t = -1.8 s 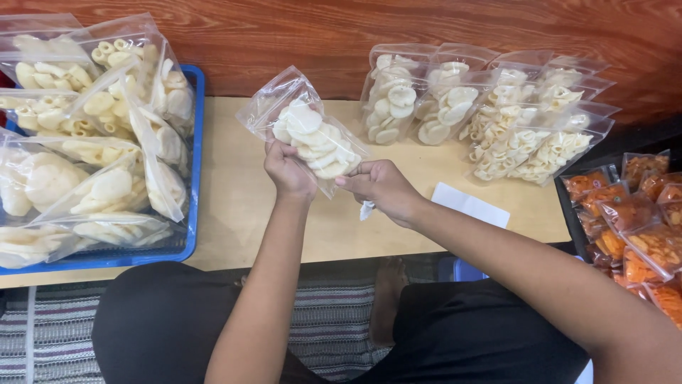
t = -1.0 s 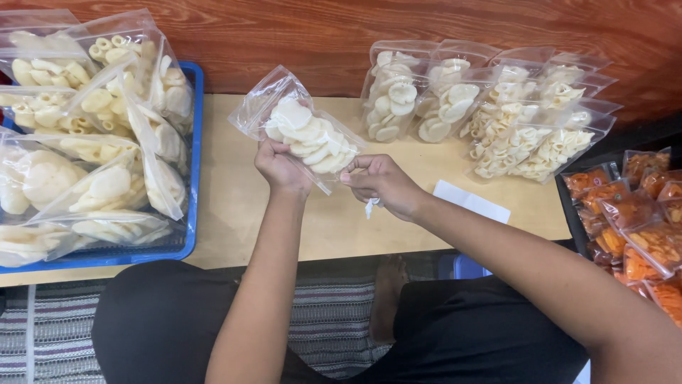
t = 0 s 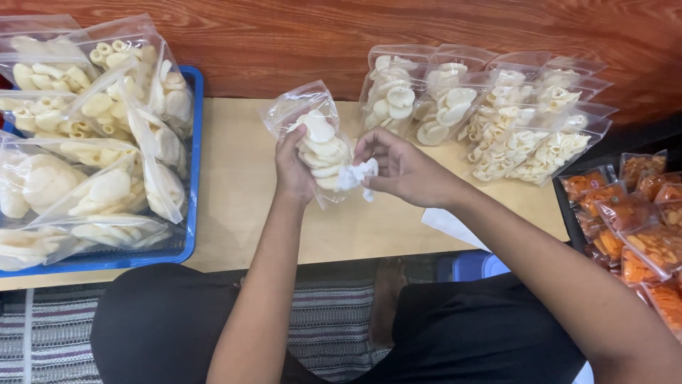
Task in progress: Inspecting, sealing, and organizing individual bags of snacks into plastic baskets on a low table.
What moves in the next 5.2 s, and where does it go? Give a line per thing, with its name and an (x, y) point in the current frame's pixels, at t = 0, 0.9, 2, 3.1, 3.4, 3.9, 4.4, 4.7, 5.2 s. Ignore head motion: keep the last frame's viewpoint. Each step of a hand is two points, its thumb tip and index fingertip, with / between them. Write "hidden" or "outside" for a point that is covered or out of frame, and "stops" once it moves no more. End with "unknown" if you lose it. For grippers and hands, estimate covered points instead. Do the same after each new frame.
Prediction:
clear zip bag of round white crackers: (317, 144) (354, 185) (353, 185) (369, 161) (381, 172) (403, 152) (394, 128) (390, 127) (388, 130)
crumpled white tissue: (359, 176) (367, 138) (422, 126) (442, 125) (425, 143) (435, 123) (426, 103) (422, 102) (434, 108)
left hand: (303, 130)/(304, 110) (365, 172)/(372, 156) (347, 166)/(363, 128) (368, 191)/(373, 152) (368, 199)/(383, 173) (384, 192)/(374, 149) (383, 174)/(371, 156) (379, 170)/(367, 153) (374, 168)/(363, 148)
right hand: (366, 184)/(357, 154) (368, 140)/(367, 129) (401, 123)/(392, 119) (402, 139)/(400, 107) (396, 150)/(391, 159) (412, 123)/(409, 132) (406, 101)/(402, 102) (402, 100)/(400, 97) (421, 107)/(414, 87)

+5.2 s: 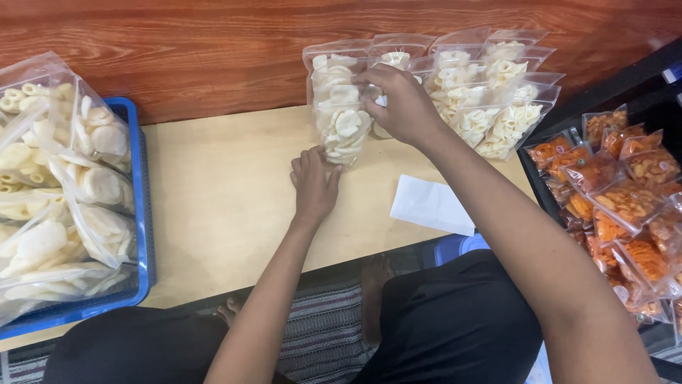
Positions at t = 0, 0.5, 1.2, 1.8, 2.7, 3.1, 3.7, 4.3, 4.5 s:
clear zip bag of round white crackers: (343, 129) (339, 130) (334, 105) stops
clear zip bag of round white crackers: (104, 234) (104, 234) (104, 234) (104, 234) (86, 228) (54, 237) (214, 178) (309, 172) (301, 169)
crumpled white tissue: (380, 101) (378, 102) (342, 110) hidden hidden hidden (273, 114) (340, 126) (334, 118)
left hand: (339, 169)/(324, 150) (340, 172)/(319, 145) (325, 180)/(312, 138) outside outside outside (238, 188)/(212, 122) (313, 150)/(319, 137) (297, 145)/(301, 133)
right hand: (367, 103)/(356, 84) (363, 102)/(357, 84) (312, 105)/(309, 98) (131, 196)/(82, 207) (138, 199)/(105, 212) (85, 187)/(69, 205) (230, 115)/(227, 122) (316, 128)/(318, 102) (329, 134)/(314, 103)

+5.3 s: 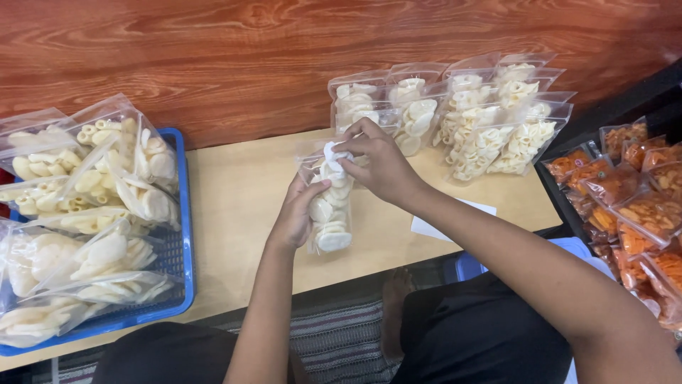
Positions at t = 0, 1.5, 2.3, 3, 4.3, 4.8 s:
clear zip bag of round white crackers: (329, 199) (329, 209) (316, 214) stops
crumpled white tissue: (336, 157) (316, 165) (312, 180) (304, 194) (307, 204) (311, 190)
left hand: (327, 184)/(322, 158) (335, 198)/(343, 180) (270, 162)/(321, 160) (265, 154)/(322, 153) (266, 161)/(325, 157) (265, 161)/(322, 159)
right hand: (342, 161)/(333, 151) (322, 162)/(328, 165) (311, 192)/(311, 180) (312, 199)/(299, 194) (308, 209)/(306, 206) (315, 192)/(314, 188)

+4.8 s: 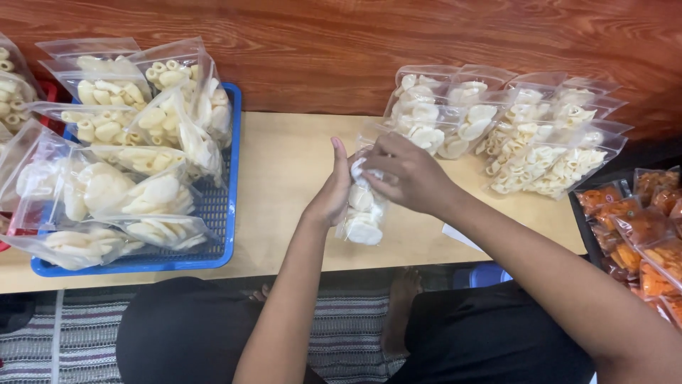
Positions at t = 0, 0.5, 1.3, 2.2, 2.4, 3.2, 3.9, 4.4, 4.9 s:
clear zip bag of round white crackers: (363, 195) (364, 193) (370, 195) (366, 191) (371, 196) (362, 183) (357, 179) (357, 181) (342, 163)
crumpled white tissue: (362, 171) (387, 156) (392, 152) (386, 156) (382, 153) (355, 167) (362, 191) (383, 146) (383, 192)
left hand: (330, 132)/(373, 144) (332, 133)/(385, 146) (361, 144)/(389, 161) (340, 140)/(375, 150) (358, 143)/(392, 161) (339, 135)/(358, 136) (327, 130)/(356, 131) (358, 155)/(362, 140) (339, 141)/(339, 129)
right hand: (366, 173)/(367, 169) (382, 154)/(390, 152) (387, 149)/(390, 149) (387, 155)/(387, 153) (384, 154)/(384, 154) (361, 174)/(364, 172) (364, 189)/(361, 186) (386, 149)/(383, 144) (368, 193)/(368, 191)

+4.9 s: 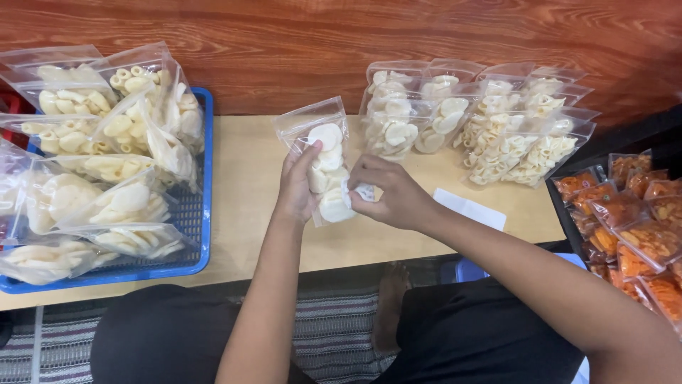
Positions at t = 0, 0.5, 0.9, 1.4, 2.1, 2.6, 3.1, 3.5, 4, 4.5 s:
clear zip bag of round white crackers: (323, 165) (318, 166) (341, 168) (353, 169) (342, 180) (344, 185) (344, 192) (340, 191) (336, 188) (330, 179)
crumpled white tissue: (363, 192) (369, 192) (380, 177) (375, 158) (367, 131) (374, 131) (346, 141) (331, 155) (348, 145) (326, 190)
left hand: (318, 143)/(317, 131) (325, 146)/(322, 133) (330, 145)/(326, 132) (364, 157)/(343, 121) (335, 174)/(349, 136) (337, 183)/(357, 149) (336, 191)/(352, 160) (318, 186)/(333, 152) (317, 183)/(338, 145) (316, 175)/(323, 139)
right hand: (349, 194)/(349, 192) (347, 180)/(352, 180) (350, 183)/(365, 185) (344, 191)/(371, 182) (377, 142)/(367, 129) (378, 145)/(376, 136) (360, 155)/(347, 146) (345, 163)/(337, 158) (364, 155)/(354, 152) (337, 210)/(329, 204)

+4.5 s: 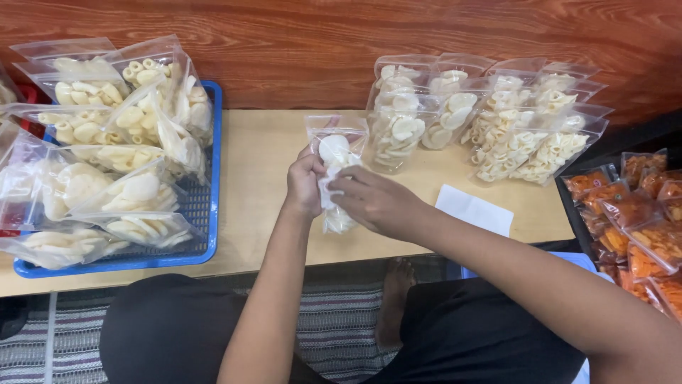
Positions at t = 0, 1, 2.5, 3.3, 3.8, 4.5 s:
clear zip bag of round white crackers: (338, 174) (315, 165) (335, 150) (333, 149) (331, 146) (327, 146)
crumpled white tissue: (335, 183) (372, 203) (347, 181) (360, 190) (364, 185) (369, 179)
left hand: (325, 170)/(332, 134) (293, 149)/(298, 124) (328, 147)/(325, 126) (322, 145)/(317, 127) (323, 147)/(318, 127) (316, 145)/(315, 133)
right hand: (345, 204)/(337, 198) (342, 224)/(339, 173) (341, 184)/(338, 178) (344, 184)/(342, 173) (354, 177)/(348, 179) (357, 170)/(369, 170)

